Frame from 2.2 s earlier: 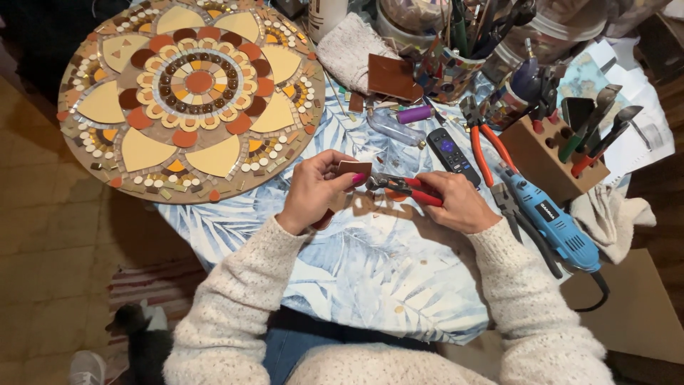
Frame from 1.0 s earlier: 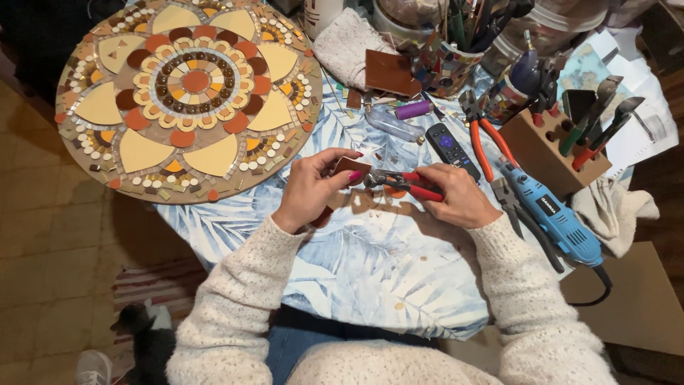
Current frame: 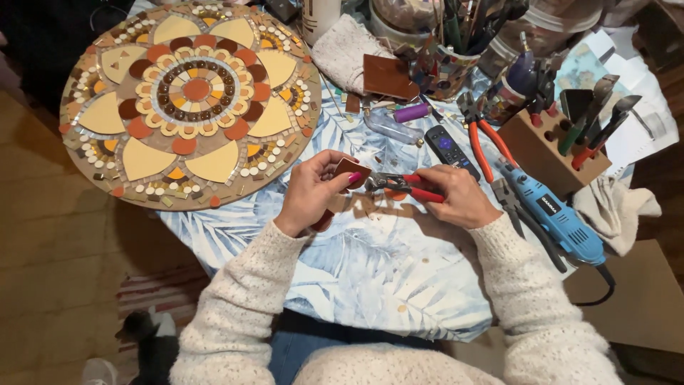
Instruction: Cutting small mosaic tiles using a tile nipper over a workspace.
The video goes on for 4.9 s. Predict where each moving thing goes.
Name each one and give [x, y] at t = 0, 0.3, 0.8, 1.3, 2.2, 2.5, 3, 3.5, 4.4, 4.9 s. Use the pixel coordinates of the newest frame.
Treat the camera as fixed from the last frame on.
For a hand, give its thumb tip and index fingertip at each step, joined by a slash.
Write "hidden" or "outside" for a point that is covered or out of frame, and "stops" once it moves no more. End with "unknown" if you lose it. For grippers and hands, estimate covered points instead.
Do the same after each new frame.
small brown ceramic tile: [352, 172] [353, 172] [353, 175] [353, 176] [344, 168] [348, 163] [346, 168] [363, 153] stops
red-handled tile nipper: [404, 185] [405, 185] [406, 185] [405, 187] [425, 170] [459, 150] [436, 170] [415, 166] stops
left hand: [350, 177]/[352, 162] [352, 177]/[356, 159] [351, 180]/[358, 160] [351, 180]/[359, 162] [343, 163]/[347, 153] [311, 145]/[343, 152] [344, 171]/[346, 154] [363, 155]/[362, 133] [361, 161]/[361, 144] [360, 162]/[362, 144]
right hand: [422, 198]/[415, 174] [421, 199]/[415, 173] [419, 198]/[414, 173] [429, 203]/[418, 174] [429, 188]/[427, 167] [452, 168]/[433, 171] [437, 185]/[430, 176] [424, 180]/[419, 159] stops

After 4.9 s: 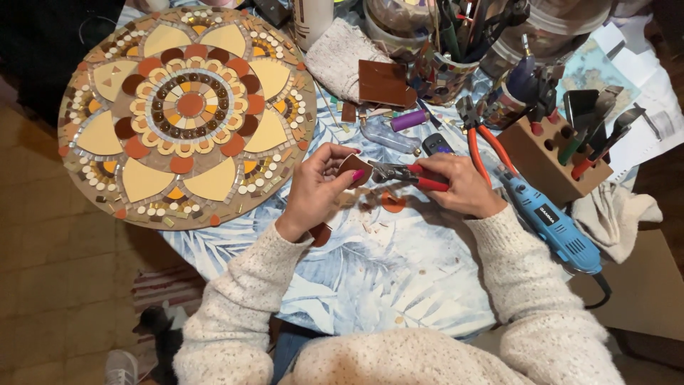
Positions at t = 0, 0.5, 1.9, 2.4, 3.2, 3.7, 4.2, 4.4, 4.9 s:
small brown ceramic tile: [355, 170] [355, 171] [355, 173] [354, 173] [343, 158] [346, 157] [351, 156] [346, 165] [355, 165]
red-handled tile nipper: [411, 175] [409, 177] [410, 175] [408, 176] [431, 157] [444, 143] [435, 147] stops
left hand: [354, 174]/[355, 155] [353, 174]/[355, 156] [354, 175]/[355, 157] [353, 176]/[356, 158] [339, 155]/[339, 140] [302, 140]/[336, 142] [313, 144]/[338, 138] [339, 170]/[343, 145] [346, 172]/[349, 155]
right hand: [423, 188]/[417, 164] [426, 190]/[416, 164] [427, 187]/[417, 162] [428, 189]/[416, 162] [427, 173]/[418, 166] [425, 172]/[422, 161] stops

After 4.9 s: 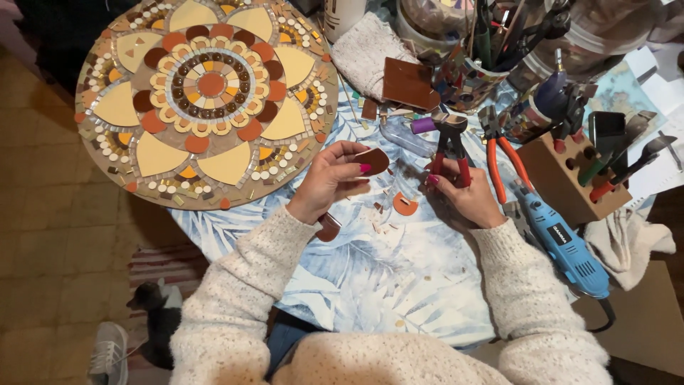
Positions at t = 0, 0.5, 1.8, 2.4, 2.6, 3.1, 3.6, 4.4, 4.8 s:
red-handled tile nipper: [450, 150] [436, 168] [418, 177] [418, 179] stops
right hand: [435, 179]/[433, 167] [440, 182]/[441, 165] [430, 192]/[430, 168] stops

